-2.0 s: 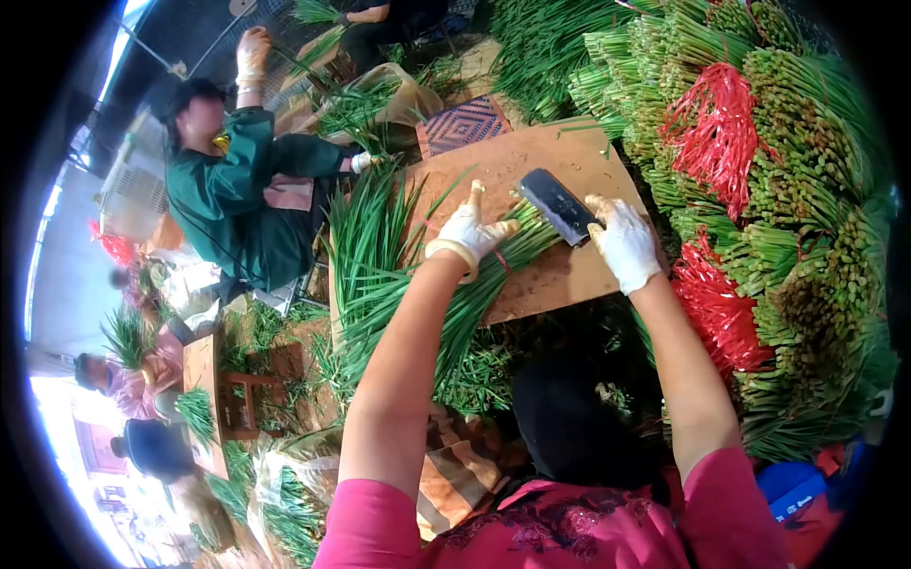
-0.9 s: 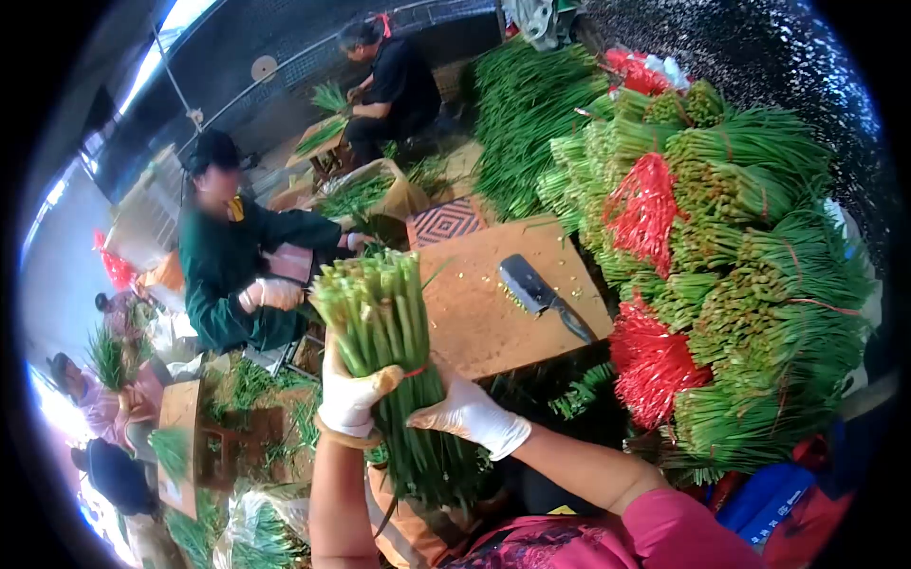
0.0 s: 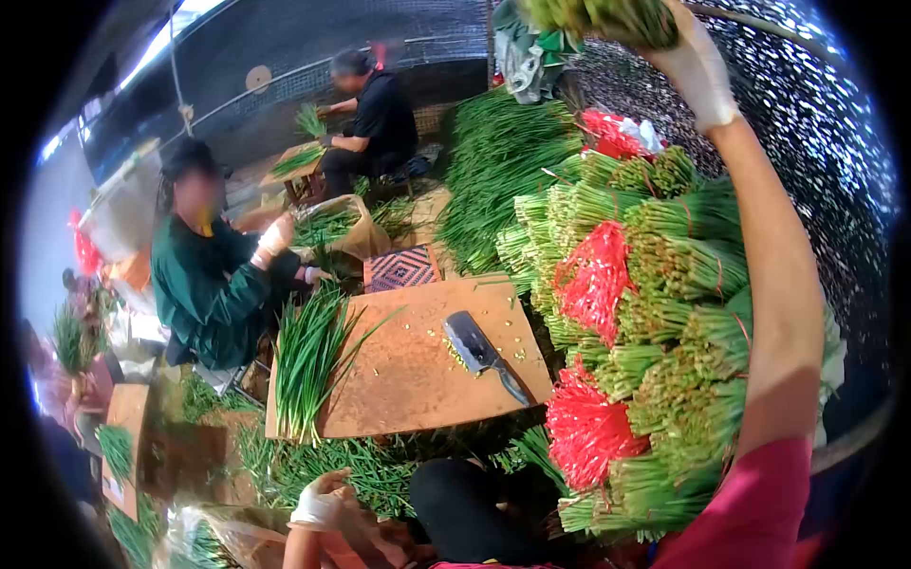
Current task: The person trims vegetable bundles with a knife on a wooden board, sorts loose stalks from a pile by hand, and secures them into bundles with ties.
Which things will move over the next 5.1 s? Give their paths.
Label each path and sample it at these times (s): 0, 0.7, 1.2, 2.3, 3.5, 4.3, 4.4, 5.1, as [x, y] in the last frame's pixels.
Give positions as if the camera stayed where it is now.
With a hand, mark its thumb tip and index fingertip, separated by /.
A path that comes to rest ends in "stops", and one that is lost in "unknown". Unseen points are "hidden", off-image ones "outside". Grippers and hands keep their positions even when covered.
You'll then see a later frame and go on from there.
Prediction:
left hand: [348, 488]/[347, 473] [330, 503]/[331, 481] [252, 568]/[249, 557] outside unknown
right hand: [635, 37]/outside [609, 157]/[619, 147] [333, 448]/[317, 453] unknown

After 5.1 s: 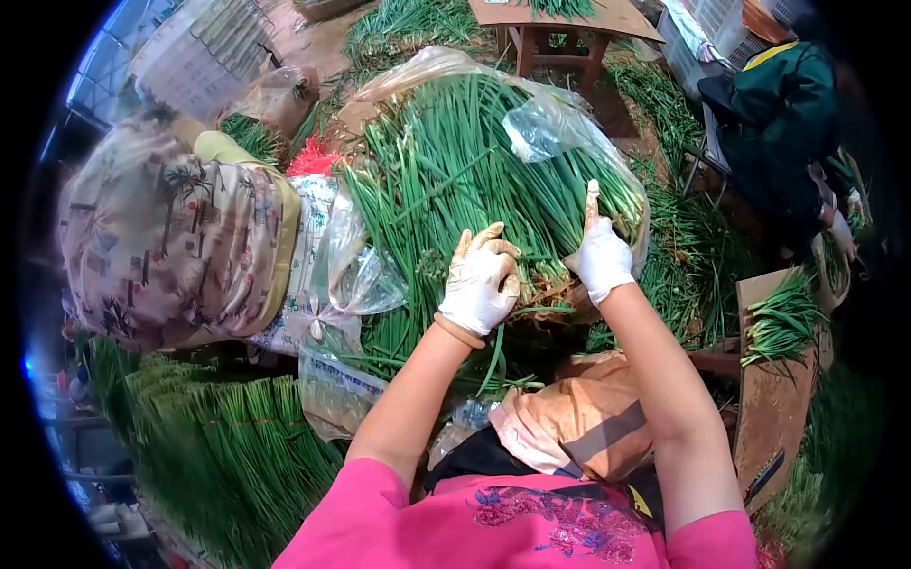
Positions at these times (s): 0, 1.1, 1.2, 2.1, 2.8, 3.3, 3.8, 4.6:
large untied bunch of green onions: [565, 199] [603, 192] [589, 225] [551, 305] [708, 365] hidden [853, 432] [587, 371]
left hand: [511, 274]/[511, 273] [592, 283]/[598, 260] [608, 295]/[617, 272] [508, 367]/[553, 361] [619, 496]/[642, 437] unknown
right hand: [576, 256]/[601, 185] [663, 290]/[654, 266] [650, 343]/[665, 290] [646, 347]/[632, 335] [794, 390]/[766, 356] unknown

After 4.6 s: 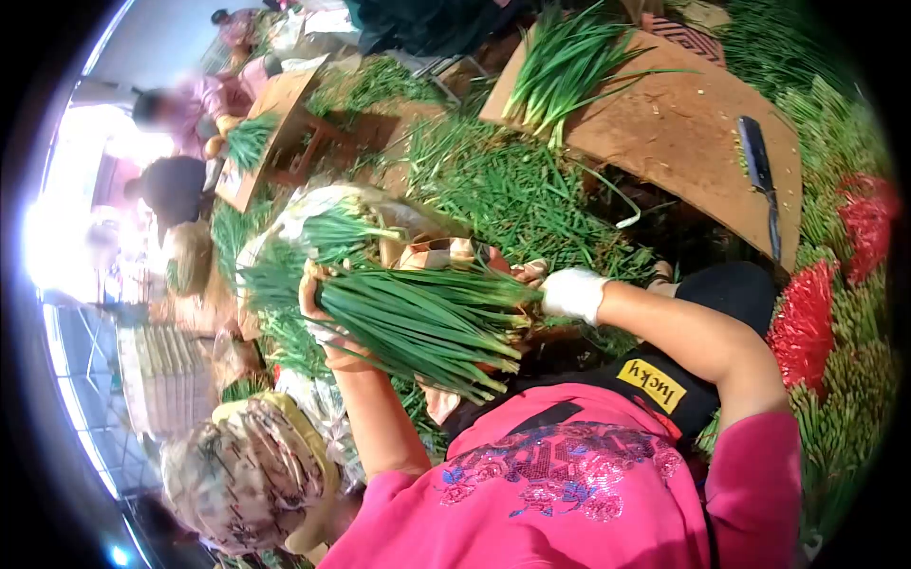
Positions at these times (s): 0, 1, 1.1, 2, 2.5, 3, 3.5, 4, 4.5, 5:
large untied bunch of green onions: [416, 321] [402, 317] [398, 319] [409, 303] [415, 319] [416, 322] [389, 311] [397, 313] [402, 303] [395, 293]
handful of stray onion leaves: hidden [549, 284] [601, 260] hidden hidden hidden hidden hidden hidden hidden
left hand: [308, 279]/[319, 265] [311, 329]/[308, 310] [306, 330]/[305, 312] [316, 317]/[314, 302] [299, 321]/[301, 301] [304, 308]/[298, 288] [293, 308]/[295, 294] [308, 322]/[307, 306] [309, 316]/[315, 304] [318, 322]/[330, 305]
right hand: [550, 309]/[547, 299] [545, 233]/[548, 247] [602, 213]/[595, 217] [508, 346]/[511, 338] [543, 220]/[517, 222] [534, 230]/[526, 212] [585, 261]/[579, 263] [582, 197]/[570, 189] [576, 219]/[572, 217] [609, 223]/[604, 224]

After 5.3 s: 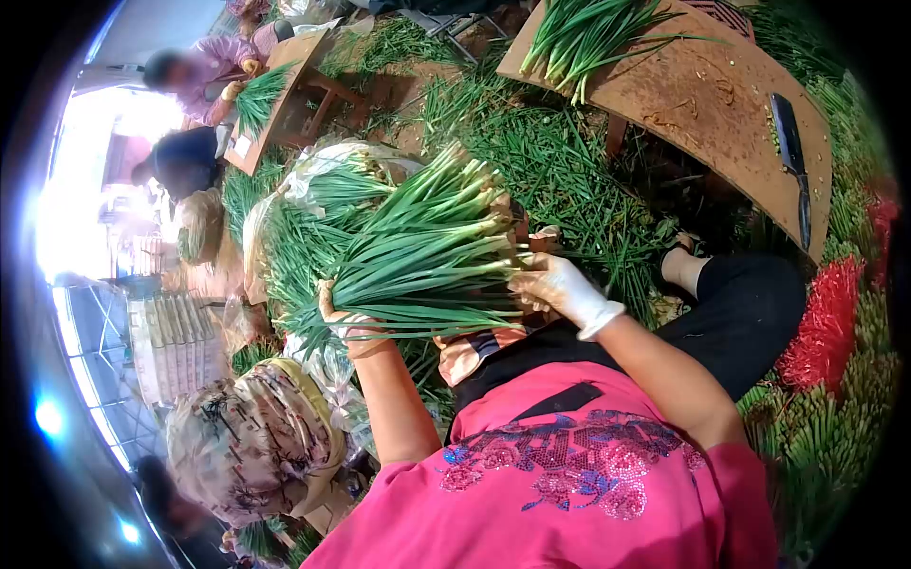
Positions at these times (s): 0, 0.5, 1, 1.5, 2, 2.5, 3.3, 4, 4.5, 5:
large untied bunch of green onions: [413, 259] [414, 255] [414, 258] [437, 263] [432, 269] [418, 273] [418, 276] [417, 274] [406, 259] [411, 261]
left hand: [325, 284]/[331, 274] [329, 286]/[334, 271] [329, 283]/[337, 263] [328, 272]/[340, 255] [315, 276]/[313, 257] [307, 276]/[304, 256] [311, 290]/[311, 267] [325, 295]/[328, 271] [328, 295]/[335, 273] [330, 285]/[340, 263]
right hand: [514, 283]/[516, 277] [552, 251]/[559, 229] [655, 227]/[650, 213] [593, 262]/[588, 270] [541, 270]/[544, 259] [636, 256]/[639, 253] [505, 239]/[509, 226] [643, 192]/[633, 192] [615, 196]/[602, 208] [605, 186]/[601, 182]

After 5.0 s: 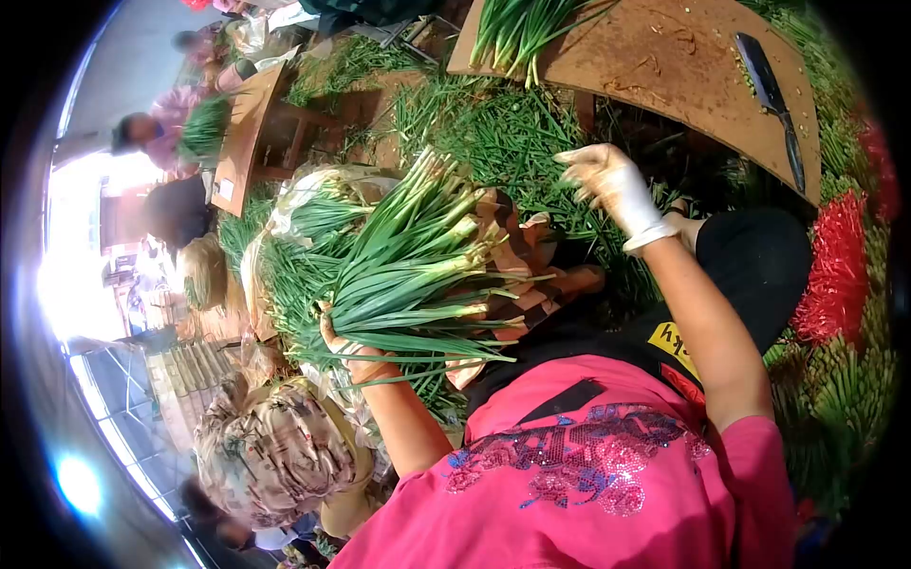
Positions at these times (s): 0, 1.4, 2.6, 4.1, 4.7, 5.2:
large untied bunch of green onions: [399, 276] [393, 259] [324, 322] [352, 339] [359, 339] [369, 323]
left hand: [324, 313]/[330, 291] [278, 272]/[285, 255] [246, 294]/[252, 264] [265, 346]/[260, 320] [257, 351]/[263, 341] [276, 341]/[270, 324]
right hand: [571, 166]/[568, 163] [646, 208]/[646, 204] [589, 294]/[538, 296] [379, 266]/[387, 272] [491, 261]/[479, 248] [504, 233]/[503, 217]

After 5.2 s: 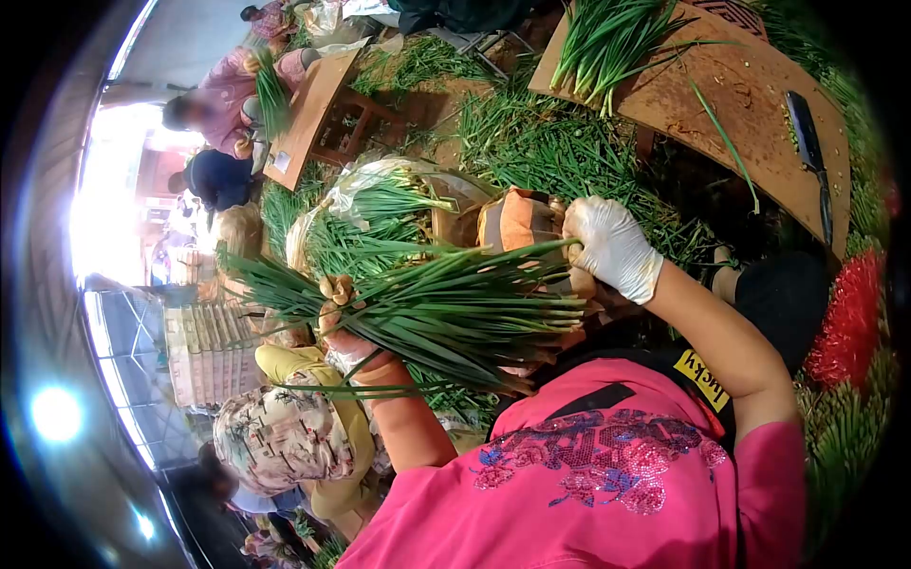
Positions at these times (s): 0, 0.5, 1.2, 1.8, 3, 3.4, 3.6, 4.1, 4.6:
large untied bunch of green onions: [430, 307] [422, 308] [415, 283] [425, 278] [401, 232] [335, 288] [372, 288] [395, 291] [369, 314]
left hand: [333, 308]/[327, 291] [323, 296]/[325, 284] [310, 303]/[312, 288] [314, 285]/[321, 264] [263, 263]/[275, 229] [208, 266]/[214, 249] [233, 253]/[224, 218] [272, 262]/[281, 240] [260, 301]/[274, 265]
right hand: [571, 245]/[573, 230] [648, 274]/[645, 257] [563, 244]/[556, 220] [556, 283]/[549, 257] [534, 277]/[525, 259] [700, 216]/[703, 184] [644, 140]/[621, 123] [617, 138]/[605, 159] [501, 273]/[474, 196]

